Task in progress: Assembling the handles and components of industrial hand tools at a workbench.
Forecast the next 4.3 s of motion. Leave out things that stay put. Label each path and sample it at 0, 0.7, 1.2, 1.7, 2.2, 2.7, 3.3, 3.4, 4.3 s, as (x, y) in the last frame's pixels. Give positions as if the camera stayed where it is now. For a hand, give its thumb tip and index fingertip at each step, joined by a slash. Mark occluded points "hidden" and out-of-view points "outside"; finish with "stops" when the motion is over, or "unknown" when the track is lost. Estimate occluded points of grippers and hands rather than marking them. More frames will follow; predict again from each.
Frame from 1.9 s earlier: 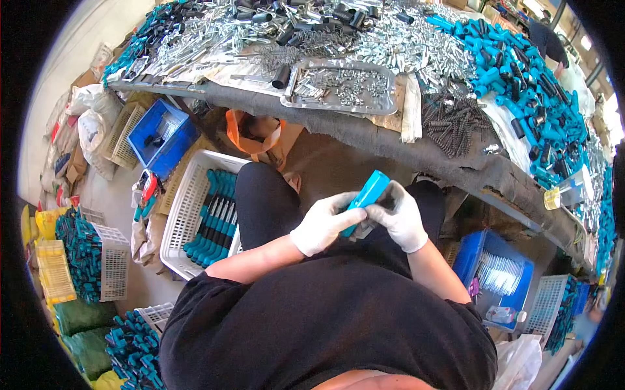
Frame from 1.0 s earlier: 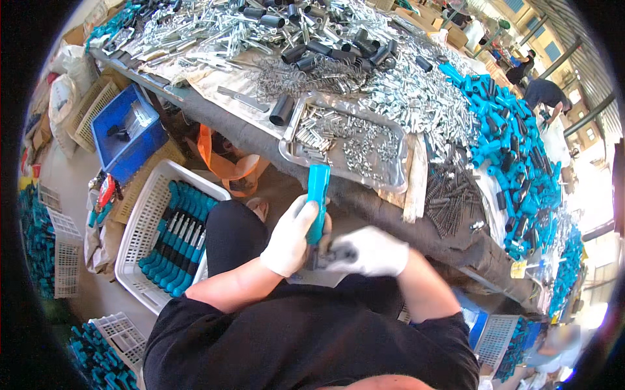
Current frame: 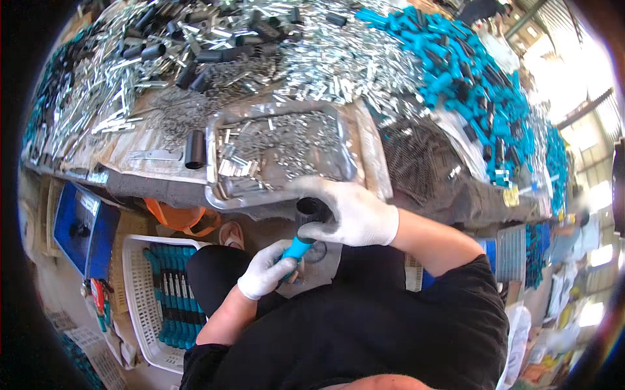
teal tool barrel with metal shaft: (296, 252) (345, 301) (353, 281) (352, 278) (346, 287) (347, 286) (349, 294) (346, 291) (351, 278)
black plastic sleeve: (310, 214) (358, 290) (359, 270) (357, 268) (351, 276) (353, 275) (358, 282) (356, 279) (357, 265)
left hand: (294, 262)/(302, 253) (369, 307)/(358, 278) (370, 288)/(360, 283) (367, 285)/(358, 280) (363, 292)/(351, 288) (365, 291)/(354, 286) (370, 298)/(359, 283) (368, 294)/(356, 279) (373, 281)/(364, 266)
right hand: (303, 229)/(296, 191) (353, 300)/(357, 281) (447, 143)/(443, 143) (441, 147)/(444, 134) (446, 140)/(452, 130) (460, 146)/(460, 136) (391, 280)/(391, 267) (398, 283)/(391, 257) (508, 154)/(511, 145)

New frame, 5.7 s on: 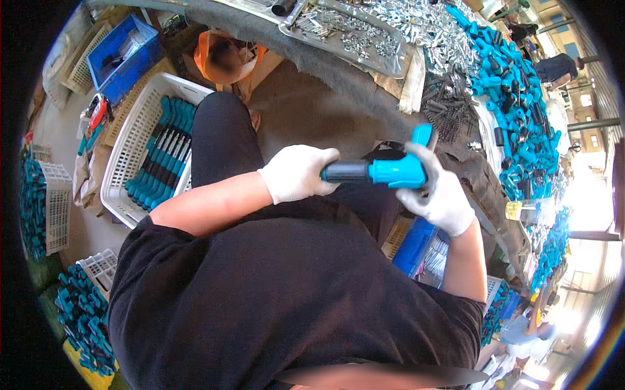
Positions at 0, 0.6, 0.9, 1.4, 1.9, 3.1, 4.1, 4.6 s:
teal tool barrel with metal shaft: (324, 173) (310, 180) (308, 173) (320, 194) (303, 162) (312, 144) (329, 101) (340, 143)
black plastic sleeve: (347, 173) (332, 177) (330, 172) (342, 194) (321, 161) (358, 148) (316, 125) hidden
teal and black pistol-grip handle: (405, 168) (397, 175) (391, 168) (401, 191) (385, 160) (408, 161) (299, 141) (275, 137)
small metal nozzle tip: hidden hidden hidden hidden hidden hidden (429, 32) (395, 136)
left hand: (337, 184)/(333, 167) (325, 196)/(325, 182) (322, 188)/(324, 170) (325, 206)/(329, 190) (319, 179)/(324, 161) (311, 127)/(320, 110) (342, 85)/(348, 90) (359, 156)/(357, 155)
right hand: (406, 186)/(411, 146) (386, 187)/(400, 152) (442, 152)/(423, 138) (421, 155)/(392, 138) (434, 168)/(412, 148) (409, 171)/(398, 160) (420, 32)/(429, 28) (402, 149)/(404, 134)

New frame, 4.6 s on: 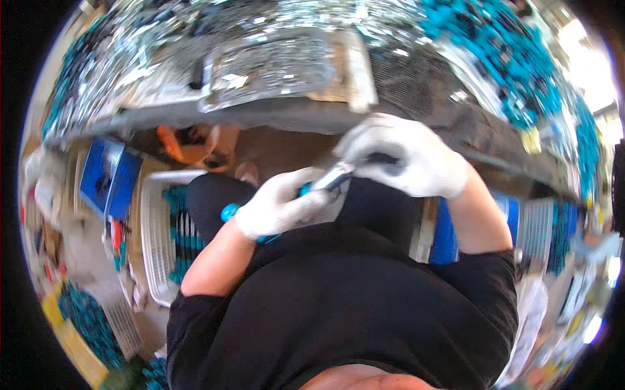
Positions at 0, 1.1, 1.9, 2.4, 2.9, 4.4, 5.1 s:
teal tool barrel with metal shaft: (305, 191) (297, 218) (306, 217) (304, 217) (303, 218) (329, 185) hidden
teal and black pistol-grip handle: (244, 220) (235, 240) (248, 237) (247, 231) (250, 233) (358, 175) hidden
small metal nozzle tip: (345, 167) (362, 207) (364, 207) (367, 209) (362, 204) (317, 188) hidden
left hand: (326, 197)/(330, 190) (309, 226)/(307, 208) (318, 225)/(314, 209) (317, 226)/(313, 209) (316, 226)/(314, 212) (293, 178)/(299, 184) (349, 197)/(355, 154)
right hand: (360, 175)/(352, 160) (359, 209)/(355, 198) (359, 212)/(357, 200) (364, 217)/(356, 206) (358, 219)/(354, 207) (356, 186)/(360, 172) (336, 183)/(333, 172)

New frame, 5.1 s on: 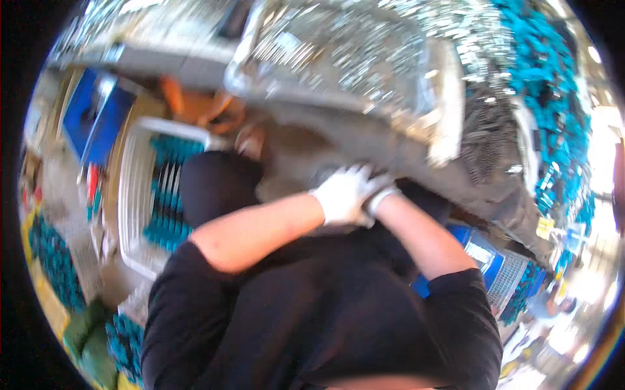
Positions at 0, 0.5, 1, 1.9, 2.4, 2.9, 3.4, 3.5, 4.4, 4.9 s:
teal tool barrel with metal shaft: hidden hidden hidden hidden (324, 211) (241, 286) (208, 238) (192, 241) (165, 185) (166, 190)
black plastic sleeve: hidden hidden hidden hidden (369, 218) (266, 284) (224, 232) (206, 230) (171, 169) (172, 171)
teal and black pistol-grip handle: hidden hidden hidden hidden (425, 241) (299, 282) (246, 236) (228, 226) (182, 152) (180, 152)
left hand: (368, 221)/(391, 177) (352, 216)/(353, 199) (357, 222)/(359, 200) (361, 200)/(371, 167) (303, 201)/(309, 189) (227, 263)/(228, 293) (219, 246)/(210, 234) (216, 240)/(203, 224) (170, 170)/(169, 168) (170, 168)/(170, 166)
right hand: (353, 192)/(353, 176) (335, 205)/(348, 197) (338, 208)/(349, 199) (341, 186)/(343, 177) (409, 255)/(407, 222) (305, 282)/(273, 283) (222, 225)/(240, 217) (201, 204)/(220, 207) (215, 218)/(192, 210) (216, 217)/(194, 212)

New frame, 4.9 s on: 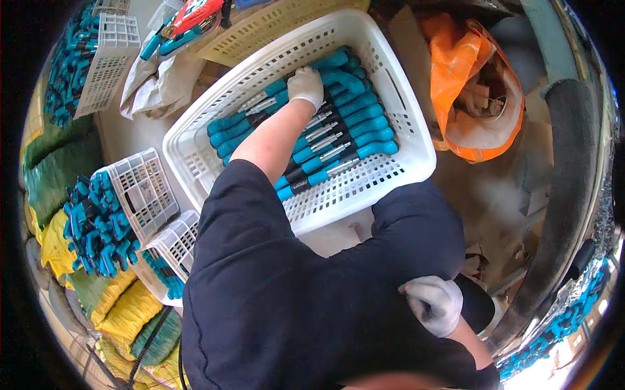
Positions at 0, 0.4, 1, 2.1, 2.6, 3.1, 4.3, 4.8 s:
teal and black pistol-grip handle: (340, 79) (343, 75) (330, 63) hidden hidden hidden hidden hidden
hollow steel tube: hidden hidden hidden hidden (599, 234) (606, 220) (529, 367) (463, 382)
slotted steel cylinder: hidden hidden hidden hidden hidden hidden (528, 364) (459, 376)
left hand: (311, 81)/(312, 77) (333, 84)/(323, 72) (337, 73)/(322, 73) (606, 211)/(604, 201) (602, 239)/(605, 234) (609, 243)/(616, 216) (521, 378)/(537, 363) (459, 387)/(465, 379)
right hand: (407, 297)/(402, 288) (408, 296)/(406, 289) (396, 288)/(396, 277) unknown

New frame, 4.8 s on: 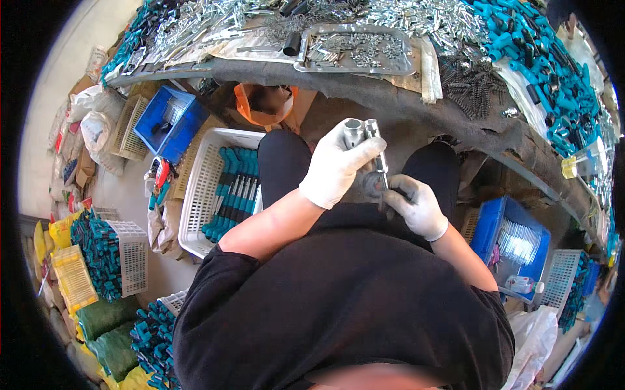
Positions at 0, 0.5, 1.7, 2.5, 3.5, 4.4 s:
hollow steel tube: (353, 135) (373, 139) hidden hidden hidden hidden
slotted steel cylinder: (376, 146) (392, 154) (419, 178) (421, 180) (401, 175) (395, 183)
thin steel firing pin: hidden hidden hidden (534, 219) (425, 178) (455, 173)
left hand: (376, 141)/(373, 136) (386, 137)/(389, 130) (419, 170)/(420, 179) (423, 173)/(423, 182) (406, 202)/(403, 199) (390, 191)/(395, 196)
right hand: (385, 194)/(378, 191) (404, 203)/(400, 199) (517, 237)/(518, 236) (532, 221)/(531, 218) (420, 190)/(423, 171) (477, 179)/(474, 170)

